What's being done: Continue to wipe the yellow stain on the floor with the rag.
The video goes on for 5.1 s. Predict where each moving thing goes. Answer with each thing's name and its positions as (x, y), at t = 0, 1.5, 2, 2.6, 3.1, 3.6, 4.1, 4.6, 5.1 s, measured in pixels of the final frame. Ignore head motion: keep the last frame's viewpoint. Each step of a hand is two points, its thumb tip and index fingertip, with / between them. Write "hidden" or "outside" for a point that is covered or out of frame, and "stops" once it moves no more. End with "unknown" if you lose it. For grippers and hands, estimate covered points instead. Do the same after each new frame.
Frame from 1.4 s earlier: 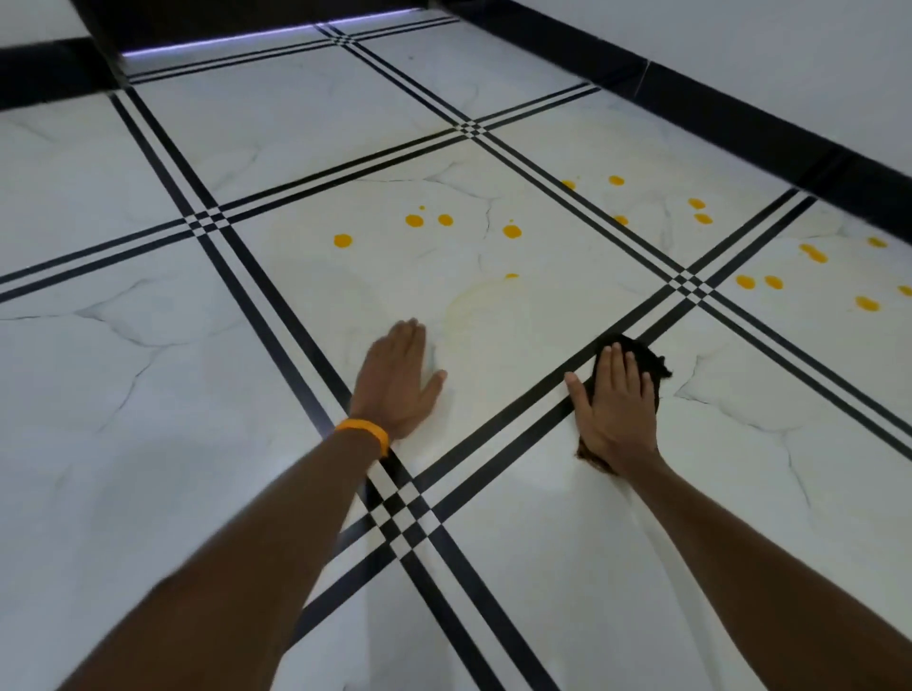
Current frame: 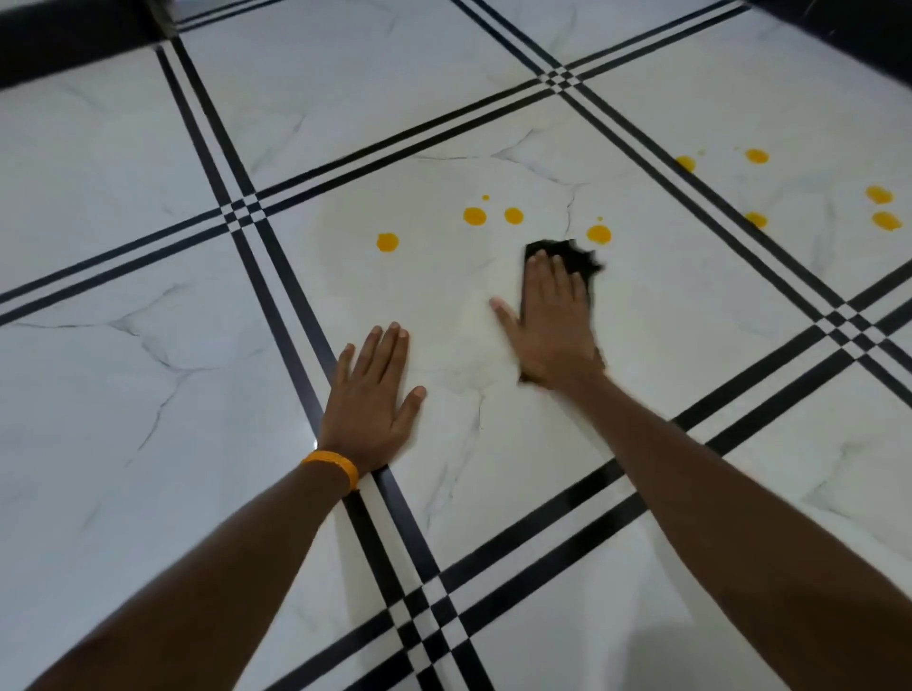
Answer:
dark checked rag: (560, 306) (520, 263) (472, 266) (526, 218) (522, 270) (417, 231) (380, 260) (385, 301) (613, 335)
left hand: (417, 388)/(400, 334) (378, 301)/(338, 261) (378, 302)/(337, 260) (375, 299)/(334, 260) (361, 307)/(323, 268) (320, 316)/(291, 276) (323, 315)/(292, 276) (319, 320)/(289, 280) (321, 318)/(289, 284)
right hand: (496, 295)/(539, 265) (466, 261)/(499, 223) (419, 273)/(440, 235) (474, 209)/(506, 180) (470, 262)/(500, 225) (362, 221)/(406, 194) (331, 269)/(349, 227) (335, 320)/(347, 272) (566, 334)/(577, 284)

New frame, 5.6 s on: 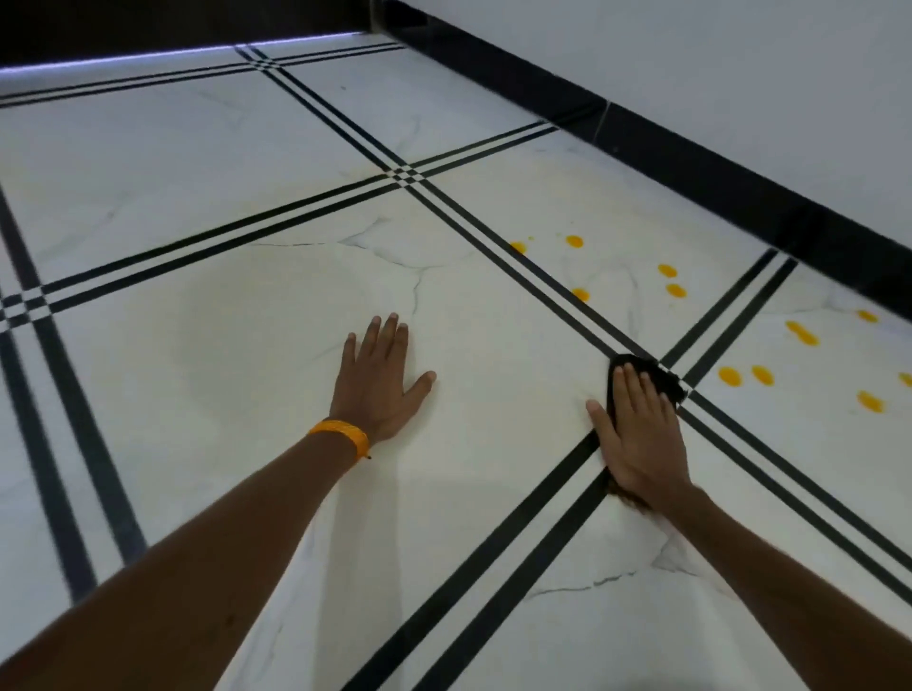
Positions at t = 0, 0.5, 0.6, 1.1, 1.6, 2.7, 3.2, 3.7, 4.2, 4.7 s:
dark checked rag: (644, 425) (601, 382) (604, 357) (639, 351) (568, 277) (532, 283) (509, 275) (541, 296) (566, 291) (633, 329)
left hand: (429, 370)/(397, 326) (441, 357)/(413, 314) (441, 357)/(414, 313) (442, 351)/(413, 324) (460, 296)/(436, 257) stops
right hand: (592, 399)/(621, 366) (553, 367)/(577, 336) (559, 330)/(596, 314) (599, 318)/(637, 312) (531, 248)/(566, 256) (502, 275)/(503, 259) (475, 265)/(480, 246) (509, 287)/(510, 268) (533, 276)/(541, 257) (595, 309)/(614, 290)

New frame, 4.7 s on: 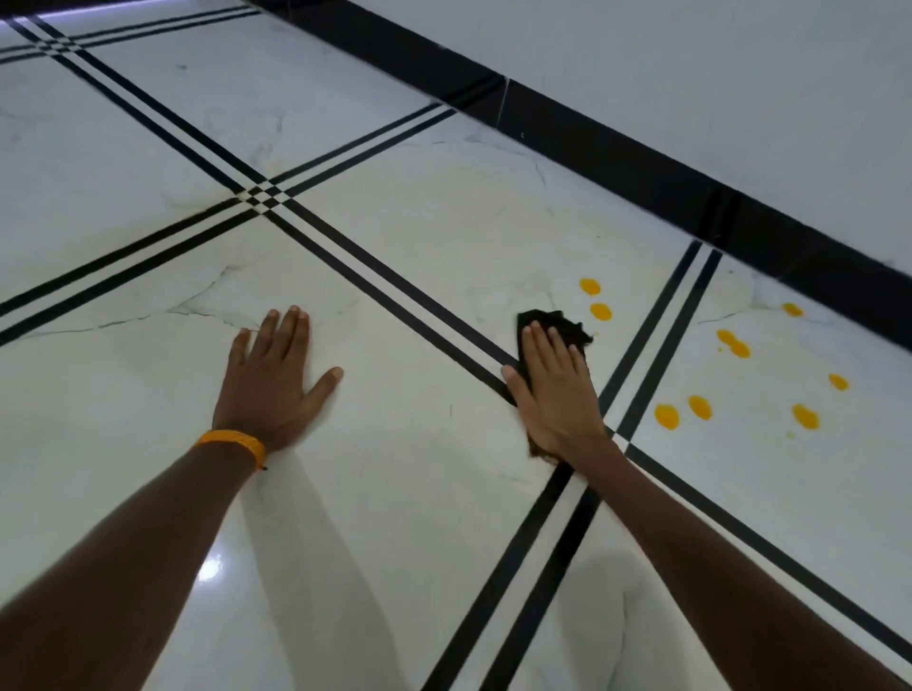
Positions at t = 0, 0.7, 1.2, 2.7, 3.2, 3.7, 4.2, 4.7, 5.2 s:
dark checked rag: (556, 382) (736, 479) (707, 491) (609, 353) (635, 341) (650, 346) (686, 374) (723, 506) (814, 494)
left hand: (333, 370)/(299, 320) (553, 413)/(523, 357) (554, 417)/(526, 359) (530, 349)/(507, 299) (528, 344)/(506, 296) (527, 346)/(504, 297) (519, 342)/(497, 293) (508, 342)/(492, 298) (653, 404)/(637, 354)
right hand: (508, 368)/(530, 330) (692, 463)/(695, 413) (660, 483)/(664, 426) (567, 351)/(574, 311) (594, 331)/(603, 297) (613, 329)/(626, 298) (647, 345)/(672, 323) (677, 500)/(683, 442) (766, 456)/(798, 426)

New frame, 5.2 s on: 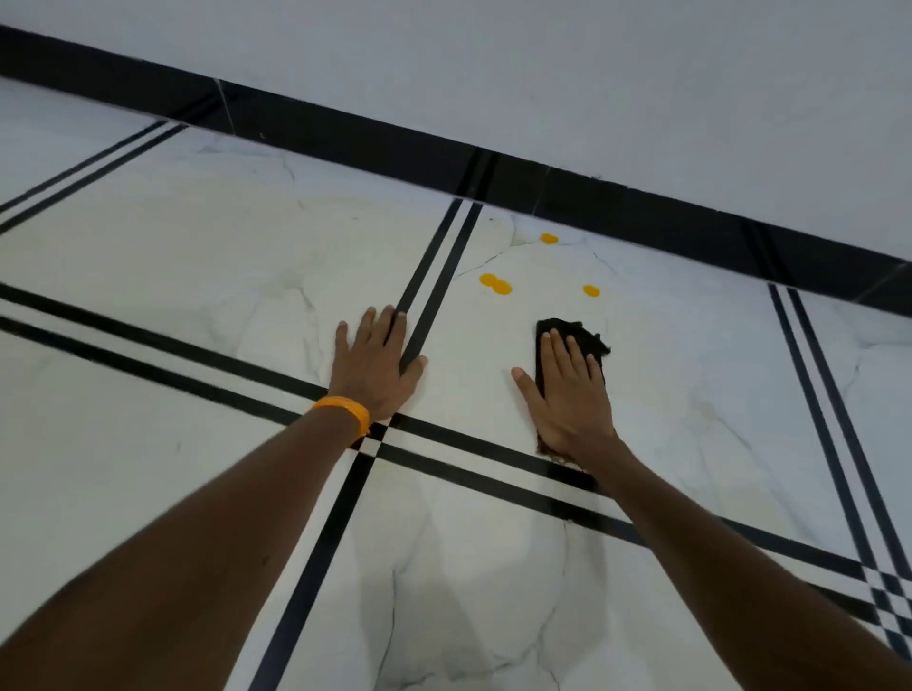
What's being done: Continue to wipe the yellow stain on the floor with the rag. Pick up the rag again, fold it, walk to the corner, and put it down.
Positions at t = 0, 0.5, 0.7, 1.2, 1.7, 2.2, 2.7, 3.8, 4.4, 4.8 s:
dark checked rag: (571, 388) (537, 320) (578, 310) (570, 314) (557, 257) (527, 343) (496, 438) (276, 394) (220, 506) (124, 528)
left hand: (419, 355)/(398, 313) (426, 350)/(407, 309) (429, 347)/(410, 306) (429, 351)/(410, 308) (430, 349)/(411, 305) (423, 343)/(405, 302) (365, 366)/(336, 328) (59, 485)/(22, 433) (46, 504)/(26, 444) outside/(24, 440)
right hand: (521, 368)/(551, 332) (491, 309)/(520, 281) (529, 295)/(562, 271) (535, 289)/(556, 272) (518, 233)/(550, 225) (480, 327)/(509, 300) (435, 438)/(463, 379) (192, 398)/(248, 342) (219, 468)/(234, 445) (82, 500)/(78, 473)

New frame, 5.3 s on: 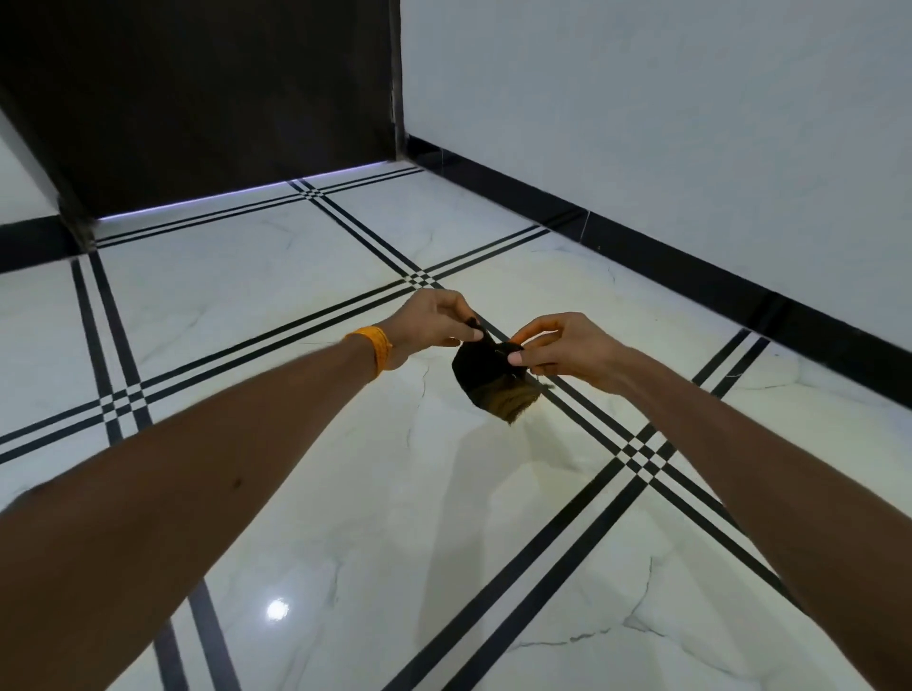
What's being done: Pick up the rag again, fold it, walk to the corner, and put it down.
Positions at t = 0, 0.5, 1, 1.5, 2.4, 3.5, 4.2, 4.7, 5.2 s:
dark checked rag: (494, 376) (445, 369) (483, 374) (467, 347) (472, 309) (476, 309) (497, 330) (469, 338) (475, 328)
left hand: (477, 339)/(474, 328) (474, 262)/(467, 259) (434, 352)/(439, 356) (451, 282)/(463, 295) (424, 253)/(446, 217) (396, 258)/(414, 259) (430, 278)/(419, 270) (428, 263)/(411, 256) (422, 317)/(427, 298)
right hand: (513, 359)/(514, 346) (452, 339)/(454, 325) (504, 272)/(490, 284) (520, 265)/(477, 289) (547, 276)/(520, 263) (567, 282)/(563, 266) (557, 271)/(535, 293) (577, 280)/(521, 313) (528, 332)/(524, 287)

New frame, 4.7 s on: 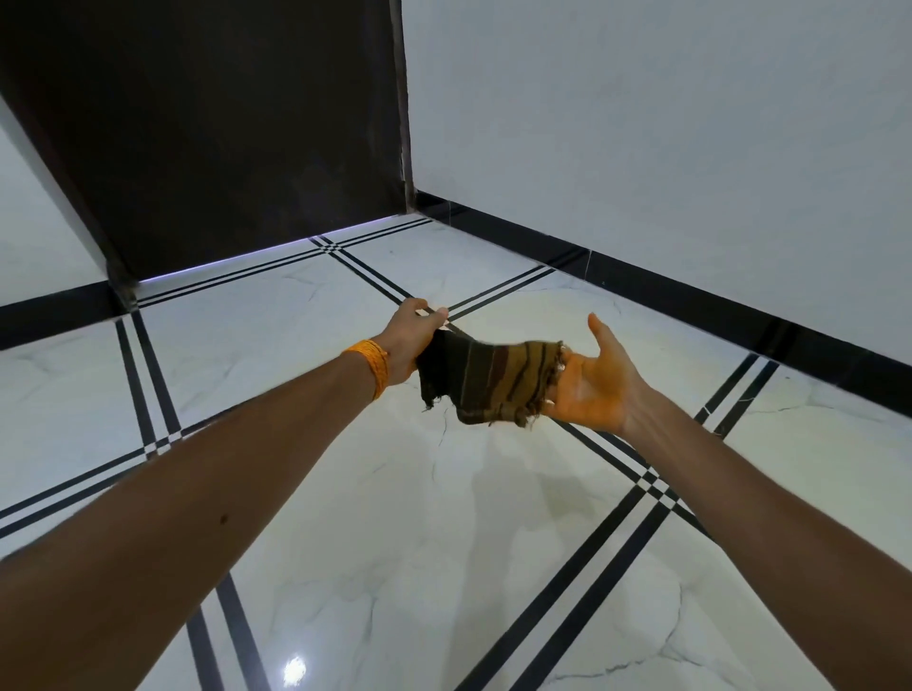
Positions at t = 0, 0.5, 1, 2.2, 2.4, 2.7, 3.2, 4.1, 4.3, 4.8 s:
dark checked rag: (489, 378) (494, 369) (491, 368) (526, 357) (554, 304) (636, 101) hidden hidden hidden hidden
left hand: (450, 313)/(433, 307) (446, 361)/(450, 344) (439, 366)/(454, 355) (536, 363)/(537, 328) (553, 315)/(558, 278) (635, 76)/(619, 101) unknown
right hand: (584, 321)/(535, 353) (543, 370)/(536, 330) (527, 322)/(521, 329) (521, 344)/(516, 328) (558, 286)/(554, 270) (650, 82)/(643, 66) unknown

